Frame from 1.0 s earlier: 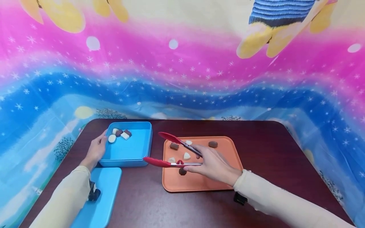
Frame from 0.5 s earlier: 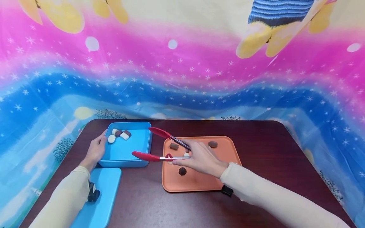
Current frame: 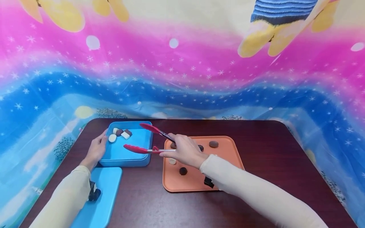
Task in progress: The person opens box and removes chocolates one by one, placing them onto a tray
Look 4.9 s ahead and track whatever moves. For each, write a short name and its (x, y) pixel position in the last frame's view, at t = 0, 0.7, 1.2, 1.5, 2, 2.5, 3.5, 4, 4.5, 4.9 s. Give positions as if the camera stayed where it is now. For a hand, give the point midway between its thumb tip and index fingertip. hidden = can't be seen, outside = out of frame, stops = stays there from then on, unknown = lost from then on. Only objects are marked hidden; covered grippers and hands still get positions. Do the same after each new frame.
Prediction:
red-tipped metal tongs: (155, 142) (145, 137) (141, 135) (141, 135) (140, 136) (141, 135) (144, 135) (148, 136) (152, 140) (156, 143)
right hand: (164, 148) (154, 140) (150, 143) (150, 144) (150, 144) (150, 143) (152, 140) (157, 141) (160, 146) (165, 151)

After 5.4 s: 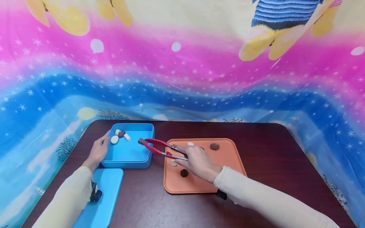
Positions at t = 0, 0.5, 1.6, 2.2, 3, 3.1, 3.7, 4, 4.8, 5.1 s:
red-tipped metal tongs: (167, 149) (178, 151) (209, 163) (226, 169) (227, 173) (228, 172) (221, 167) (211, 163) (189, 157) (181, 154)
brown rectangular chocolate: (142, 141) (152, 142) (179, 150) (197, 157) (199, 160) stops
right hand: (173, 154) (188, 155) (219, 168) (236, 176) (237, 178) (238, 177) (230, 171) (221, 168) (198, 161) (190, 161)

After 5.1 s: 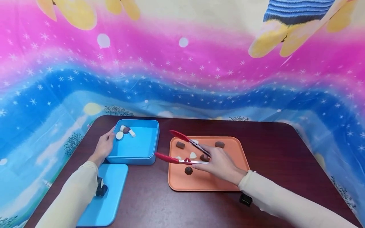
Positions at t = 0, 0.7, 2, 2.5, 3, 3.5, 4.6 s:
red-tipped metal tongs: (186, 152) (166, 147) (143, 141) (138, 139) (133, 139) (132, 138) (138, 141)
right hand: (196, 159) (175, 153) (149, 143) (143, 141) (140, 141) (141, 142) (147, 146)

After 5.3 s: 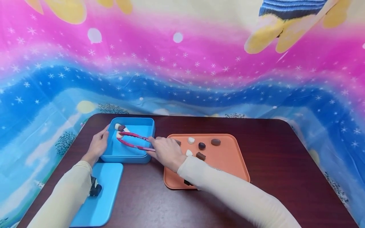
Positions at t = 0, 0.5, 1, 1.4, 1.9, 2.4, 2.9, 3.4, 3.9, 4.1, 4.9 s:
red-tipped metal tongs: (139, 142) (144, 144) (152, 146) (163, 146) (176, 148) (190, 151) (202, 154) (211, 161) (220, 170) (223, 173) (228, 178)
white oval chocolate: (119, 136) (122, 137) (128, 137) (138, 136) (150, 137) (164, 138) (175, 142) (182, 147) (190, 158) (192, 164) (197, 172)
right hand: (149, 147) (155, 151) (162, 151) (172, 150) (186, 153) (200, 156) (211, 160) (220, 166) (230, 176) (233, 179) (241, 185)

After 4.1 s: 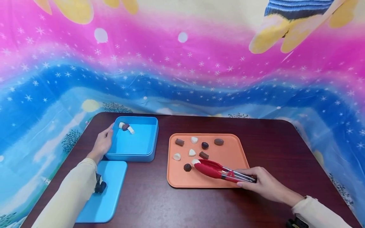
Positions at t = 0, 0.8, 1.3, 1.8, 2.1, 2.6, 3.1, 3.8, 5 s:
red-tipped metal tongs: (226, 173) (231, 178) (234, 174) (229, 172) (225, 168) (211, 152) (197, 146) (179, 143) (147, 135)
white oval chocolate: (196, 163) (200, 171) stops
right hand: (236, 179) (244, 184) (246, 180) (242, 176) (236, 173) (222, 159) (206, 154) (188, 150) (155, 138)

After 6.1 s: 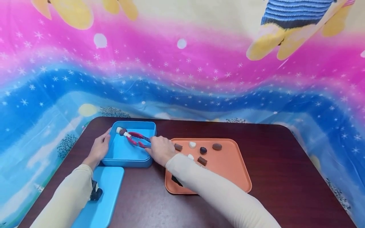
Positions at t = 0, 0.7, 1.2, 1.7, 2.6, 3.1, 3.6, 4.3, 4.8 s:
red-tipped metal tongs: (141, 141) (148, 140) (156, 144) (167, 148) (190, 157) (204, 161) (219, 163) (234, 167) (240, 170)
white rectangular chocolate: (127, 135) (129, 130) (133, 133) (141, 136) (163, 142) (177, 145) (191, 145) (205, 149) (211, 153)
right hand: (149, 148) (155, 147) (163, 152) (173, 154) (200, 163) (213, 167) (228, 168) (244, 173) (250, 176)

